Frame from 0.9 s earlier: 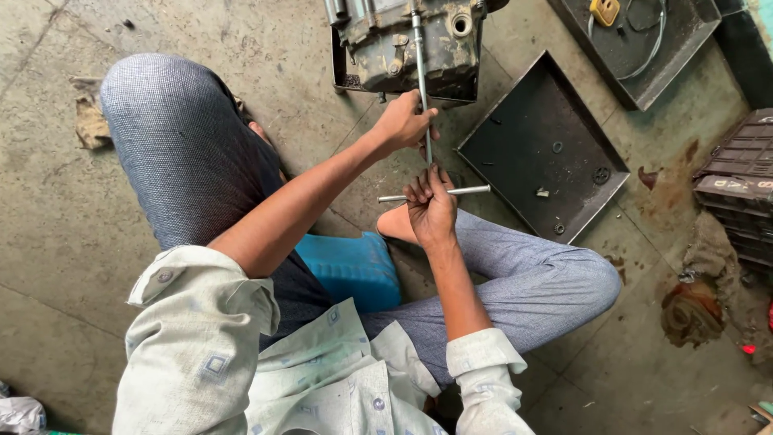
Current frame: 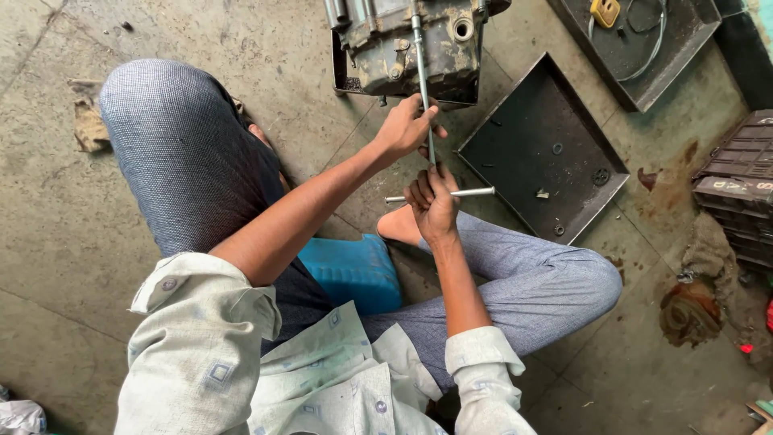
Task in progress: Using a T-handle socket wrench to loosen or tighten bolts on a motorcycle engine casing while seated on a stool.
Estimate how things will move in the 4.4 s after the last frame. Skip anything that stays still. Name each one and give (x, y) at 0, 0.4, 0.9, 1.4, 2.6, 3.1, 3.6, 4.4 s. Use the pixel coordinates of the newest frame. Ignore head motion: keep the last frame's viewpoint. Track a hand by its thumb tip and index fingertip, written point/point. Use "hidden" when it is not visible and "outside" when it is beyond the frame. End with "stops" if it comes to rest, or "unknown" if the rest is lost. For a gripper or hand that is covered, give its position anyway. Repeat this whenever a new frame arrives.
left hand: (436, 107)/(433, 108) (442, 126)/(428, 128) (440, 137)/(443, 151) (445, 131)/(450, 149) (446, 117)/(455, 137) (444, 118)/(453, 138) (443, 116)/(452, 137) (436, 113)/(448, 137)
right hand: (434, 166)/(419, 153) (428, 165)/(435, 145) (440, 176)/(471, 149) (437, 184)/(440, 169) (476, 185)/(451, 159) (433, 185)/(425, 163) (459, 188)/(487, 180) (452, 191)/(493, 184)

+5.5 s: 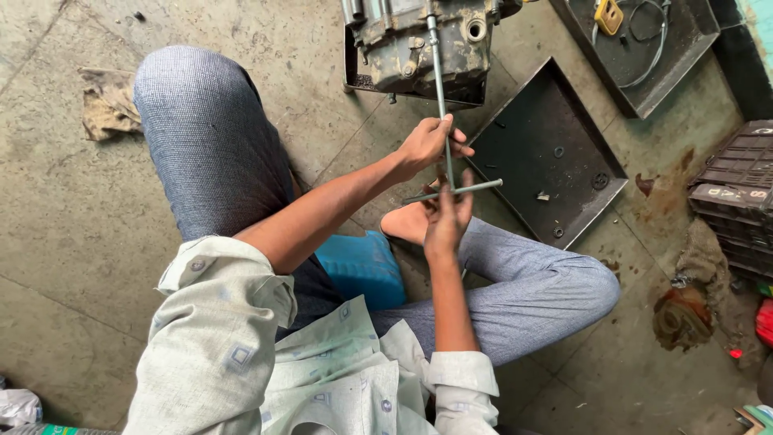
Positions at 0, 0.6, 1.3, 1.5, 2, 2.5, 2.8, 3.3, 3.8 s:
left hand: (449, 112)/(460, 139) (451, 110)/(464, 129) (455, 118)/(463, 125) (455, 119)/(463, 124) (455, 110)/(466, 124) (449, 103)/(466, 122) (450, 101)/(467, 121) (439, 96)/(463, 116) (432, 93)/(453, 111)
right hand: (449, 184)/(456, 176) (450, 188)/(458, 177) (457, 193)/(477, 185) (459, 201)/(475, 178) (428, 187)/(420, 179) (403, 216)/(384, 199) (469, 202)/(464, 184) (403, 208)/(394, 190) (434, 233)/(431, 178)

